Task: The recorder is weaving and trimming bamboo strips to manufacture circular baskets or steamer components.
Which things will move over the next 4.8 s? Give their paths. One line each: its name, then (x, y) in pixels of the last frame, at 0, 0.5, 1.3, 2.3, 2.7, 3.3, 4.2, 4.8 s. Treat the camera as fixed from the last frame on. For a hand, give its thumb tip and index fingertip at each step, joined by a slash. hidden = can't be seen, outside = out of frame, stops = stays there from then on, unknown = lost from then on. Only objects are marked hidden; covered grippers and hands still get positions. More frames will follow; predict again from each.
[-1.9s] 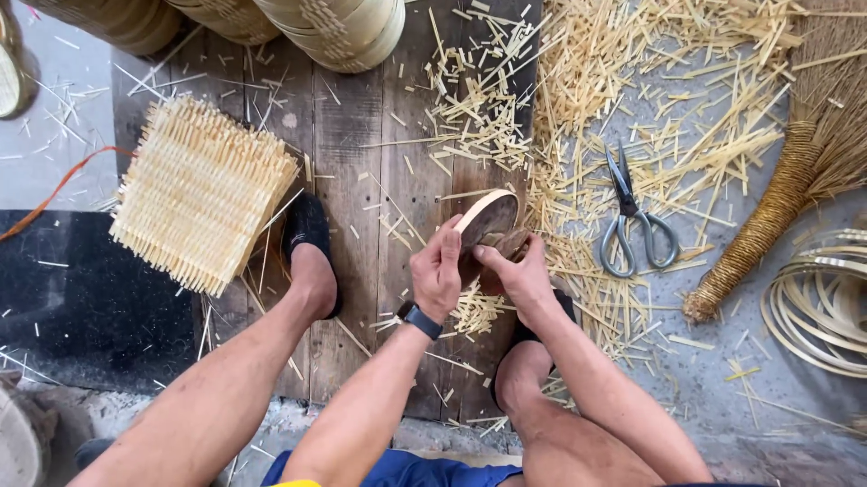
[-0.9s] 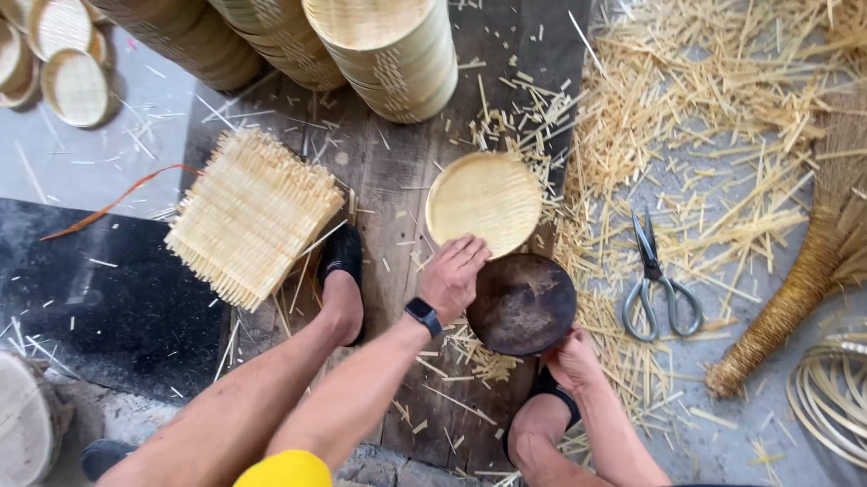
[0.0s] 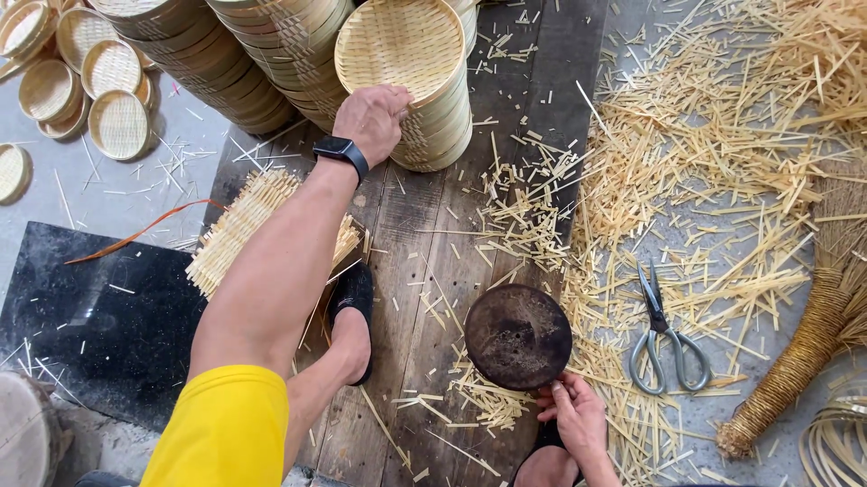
round woven bamboo tray: (400, 49) (420, 62) stops
dark round wooden mold: (518, 337) (522, 340) (498, 316) hidden hidden hidden hidden hidden
woven bamboo mat: (257, 227) (257, 227) (269, 227) (508, 325) (512, 317) (506, 330) stops
thin bamboo hoop: hidden hidden hidden hidden hidden hidden outside (724, 395)
left hand: (401, 112)/(410, 101) (398, 148)/(397, 102) (295, 235)/(295, 236) (460, 321)/(454, 312) (462, 311)/(452, 293) (400, 273)/(374, 253) (431, 270)/(410, 248) (648, 428)/(665, 417)
right hand: (556, 383)/(550, 375) (563, 378)/(552, 373) (544, 368)/(528, 368) (553, 349)/(555, 339) (818, 444)/(831, 445) (858, 396)/outside outside (739, 390)/(665, 338)

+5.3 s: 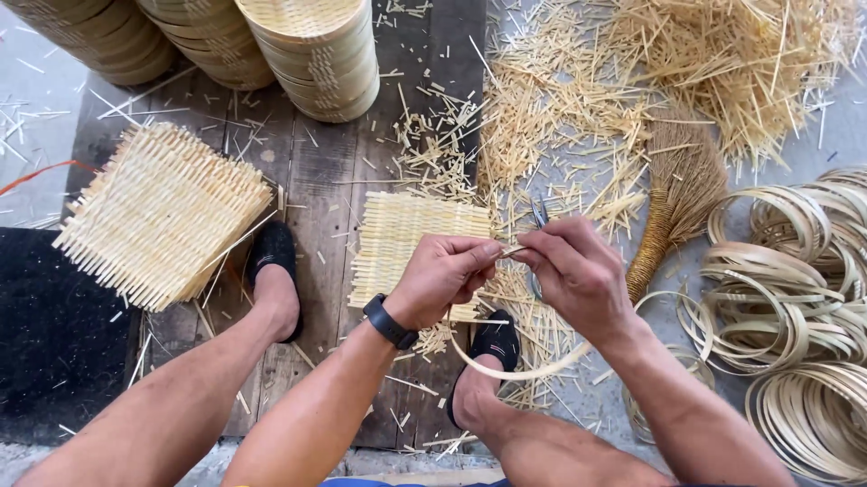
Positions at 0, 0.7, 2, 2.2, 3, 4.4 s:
woven bamboo mat: (413, 250) (413, 250) (413, 250) (413, 250) (413, 250) (432, 240)
thin bamboo hoop: (522, 311) (476, 269) (425, 252) (424, 260) (426, 260) (428, 248)
left hand: (493, 245)/(496, 266) (403, 184)/(427, 210) (378, 237)/(376, 228) (378, 249)/(375, 239) (382, 250)/(374, 244) (420, 212)/(428, 206)
right hand: (523, 256)/(526, 231) (517, 195)/(514, 192) (472, 254)/(477, 245) (470, 262)/(476, 252) (472, 265)/(479, 257) (387, 305)/(395, 249)

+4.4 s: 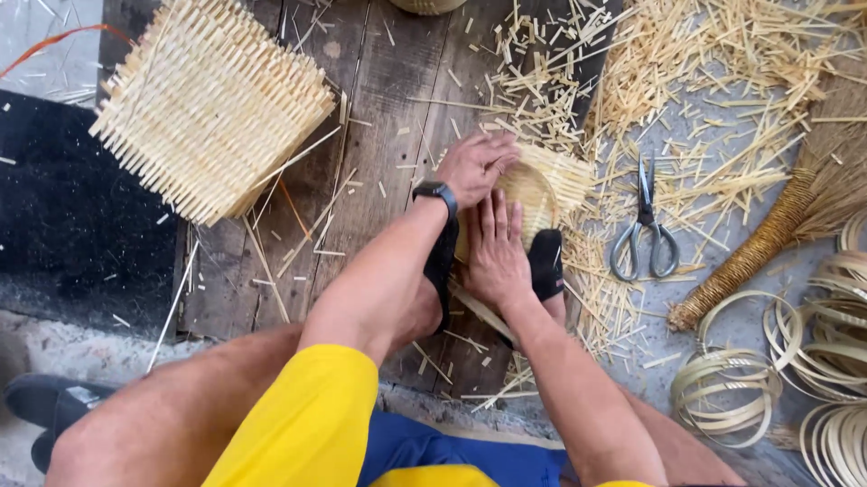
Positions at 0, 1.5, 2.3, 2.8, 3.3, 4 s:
woven bamboo mat: (522, 200) (546, 202) (544, 194) (539, 198) (538, 204) (534, 205)
thin bamboo hoop: (512, 207) (531, 199) (521, 195) (521, 203) stops
large metal scissors: (645, 219) (645, 219) (622, 239) (580, 252) (584, 227) (579, 225)
left hand: (509, 159)/(519, 152) (532, 193)/(536, 153) (529, 233)/(547, 163) (553, 231)/(520, 164) (545, 241)/(533, 169) (538, 250)/(539, 174)
right hand: (453, 265)/(473, 204) (796, 253)/(802, 253) (612, 276)/(624, 265) (562, 274)/(595, 267) (580, 245)/(611, 234) (592, 236)/(602, 235)

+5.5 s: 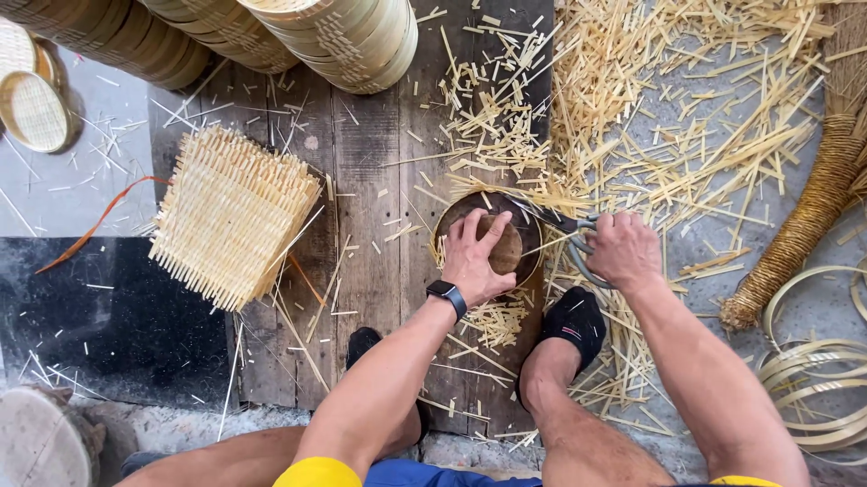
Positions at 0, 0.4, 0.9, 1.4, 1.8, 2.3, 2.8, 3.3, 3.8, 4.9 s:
dark round wooden mold: (489, 242) (495, 248) (494, 243) (492, 242) (489, 242) (487, 240) (486, 242) (490, 240) (486, 240) (496, 264)
woven bamboo mat: (489, 239) (494, 245) (493, 242) (492, 241) (489, 241) (487, 240) (486, 242) (490, 240) (486, 240) (496, 264)
thin bamboo hoop: (489, 242) (494, 248) (493, 243) (492, 242) (489, 242) (487, 240) (486, 242) (490, 240) (486, 240) (496, 264)
large metal scissors: (569, 226) (572, 232) (568, 226) (566, 224) (570, 228) (573, 232) (572, 225) (560, 223) (612, 210) (643, 216)
left hand: (510, 278)/(509, 212) (498, 291)/(522, 230) (516, 280)/(503, 212) (487, 287)/(519, 232) (520, 268)/(469, 206) (512, 265)/(480, 199) (500, 275)/(505, 210) (506, 275)/(510, 214) (490, 282)/(517, 226) (510, 211)/(505, 205)
right hand: (588, 237)/(611, 228) (574, 254)/(611, 226) (571, 244)/(602, 222) (574, 248)/(608, 224) (582, 239)/(608, 231) (579, 250)/(608, 239) (576, 248)/(608, 230) (576, 246)/(602, 223) (625, 238)/(636, 238) (564, 254)/(572, 246)

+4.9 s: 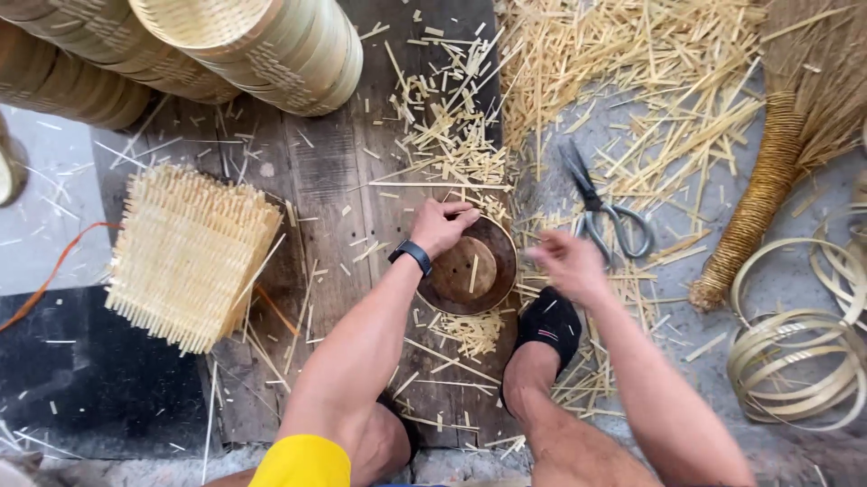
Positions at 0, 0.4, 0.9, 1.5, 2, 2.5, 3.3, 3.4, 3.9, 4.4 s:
dark round wooden mold: (466, 265) (468, 262) (471, 260) (477, 232) (489, 249) (494, 266) (572, 272) (574, 269) (583, 262) (563, 263)
woven bamboo mat: (466, 265) (468, 263) (470, 263) (475, 235) (473, 248) (446, 253) (452, 246) (453, 196) outside outside
thin bamboo hoop: (466, 265) (468, 263) (470, 263) (475, 235) (473, 248) (446, 253) (452, 246) (453, 196) outside outside
left hand: (474, 211)/(469, 205) (481, 211)/(473, 209) (424, 251)/(422, 245) (444, 270)/(447, 267) (456, 282)/(449, 251) (402, 215)/(422, 221) (411, 289)/(433, 280) (418, 236)/(425, 238) (209, 26)/outside (198, 18)/(233, 11)
right hand: (531, 250)/(538, 240) (510, 254)/(515, 255) (519, 267)/(524, 261) (515, 266)/(510, 265) (474, 275)/(519, 235) (506, 289)/(521, 243) (597, 289)/(580, 256) (600, 286)/(583, 253) (609, 275)/(590, 248) (588, 275)/(575, 250)

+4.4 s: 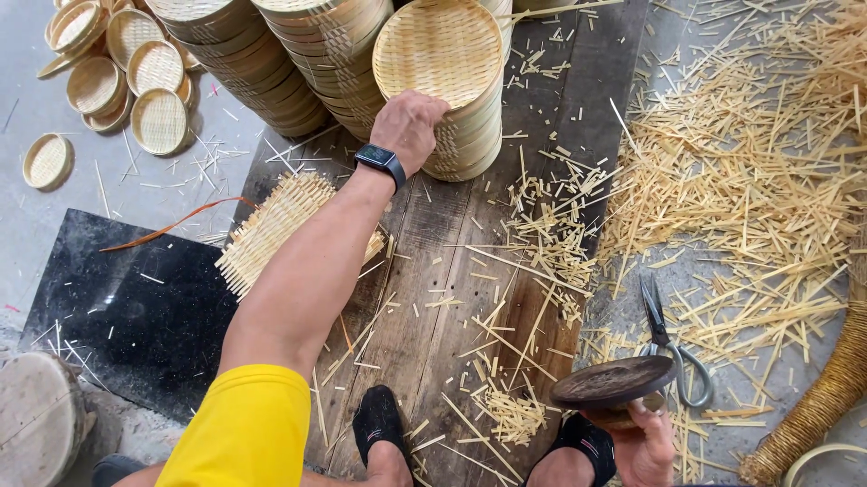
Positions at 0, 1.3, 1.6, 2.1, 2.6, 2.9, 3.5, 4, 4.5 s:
dark round wooden mold: (614, 383) (534, 335) hidden hidden hidden hidden hidden hidden hidden
woven bamboo mat: (438, 55) (449, 81) (449, 81) (449, 81) (449, 81) (449, 81) (449, 81) hidden hidden
thin bamboo hoop: (438, 55) (449, 81) (449, 81) (449, 81) (449, 81) (449, 81) (449, 81) hidden hidden
woven bamboo mat: (282, 227) (347, 244) (531, 343) (527, 330) (534, 324) stops
left hand: (417, 113)/(439, 115) (367, 260)/(373, 240) (526, 421)/(549, 395) (476, 317)/(468, 300) (460, 290)/(438, 266) (447, 278)/(431, 257) (570, 352)/(570, 316) (578, 354)/(599, 408) (527, 332)/(534, 401)
right hand: (638, 400)/(628, 375) (616, 377)/(626, 371) (581, 365)/(584, 357) (573, 355)/(581, 345) outside outside outside (627, 473)/(634, 465) (552, 409)/(544, 396)

